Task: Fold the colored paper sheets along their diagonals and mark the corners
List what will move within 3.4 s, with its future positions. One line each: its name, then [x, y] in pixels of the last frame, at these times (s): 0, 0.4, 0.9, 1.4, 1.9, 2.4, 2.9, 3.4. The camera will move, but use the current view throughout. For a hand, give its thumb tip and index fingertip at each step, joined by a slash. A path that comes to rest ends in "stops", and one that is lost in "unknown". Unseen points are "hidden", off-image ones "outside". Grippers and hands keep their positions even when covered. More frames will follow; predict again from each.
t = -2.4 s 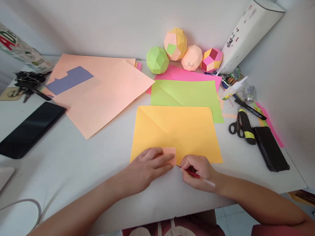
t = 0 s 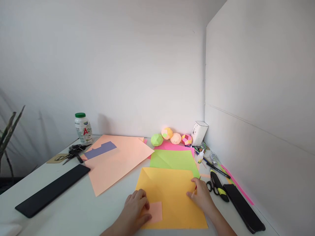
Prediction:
left hand: [146, 214]/[146, 212] [145, 213]/[149, 205] [143, 212]/[146, 207] [142, 213]/[146, 211] [146, 211]/[146, 213] stops
right hand: [191, 192]/[191, 182] [189, 193]/[189, 182] [189, 188]/[191, 181] [192, 192]/[194, 183] [191, 194]/[191, 185] [191, 194]/[191, 184] [191, 191]/[193, 186] [192, 194]/[194, 190]

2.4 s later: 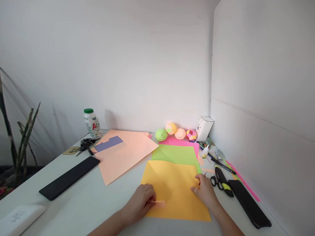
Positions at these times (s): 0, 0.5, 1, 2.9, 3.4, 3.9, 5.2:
red pen: [199, 184] [201, 184] [201, 187] hidden [217, 178] [188, 212] hidden
small peach paper rectangle: [157, 203] [157, 204] [157, 204] hidden [207, 170] [161, 212] [129, 171]
creased yellow paper sheet: [175, 188] [174, 189] [174, 190] hidden [173, 156] stops
large peach paper sheet: [122, 153] [122, 153] [122, 153] hidden hidden [179, 195] hidden
right hand: [195, 188]/[195, 179] [195, 185]/[197, 181] [196, 188]/[198, 185] unknown

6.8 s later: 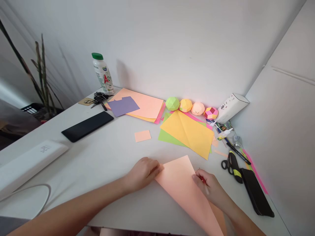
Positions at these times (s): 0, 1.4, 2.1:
red pen: [203, 180] [188, 165] [190, 162]
large peach paper sheet: [187, 190] [185, 176] [178, 171]
left hand: [161, 166]/[150, 173] [159, 174]/[164, 165] [167, 194]/[170, 174]
right hand: [194, 176]/[204, 186] [183, 163]/[185, 167] [184, 159]/[186, 164]

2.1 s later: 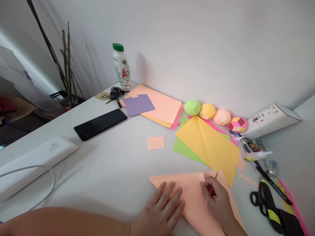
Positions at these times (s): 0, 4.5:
left hand: [179, 231]/[184, 202] [167, 209]/[172, 199]

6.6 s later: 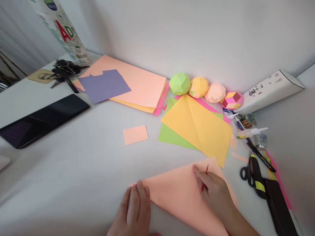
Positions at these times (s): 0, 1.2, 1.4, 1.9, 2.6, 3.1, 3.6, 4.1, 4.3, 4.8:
red pen: [204, 184] [204, 182] [205, 182] [205, 183] [204, 185] [204, 184] [207, 183] [207, 183] [208, 180] [210, 178]
right hand: [205, 177]/[194, 168] [209, 179]/[194, 169] [208, 178]/[194, 168] [204, 175]/[193, 167] [207, 177]/[194, 167] [208, 177]/[193, 167] [208, 180]/[197, 169] [208, 181]/[197, 168] [202, 176]/[197, 167] [199, 171]/[200, 172]

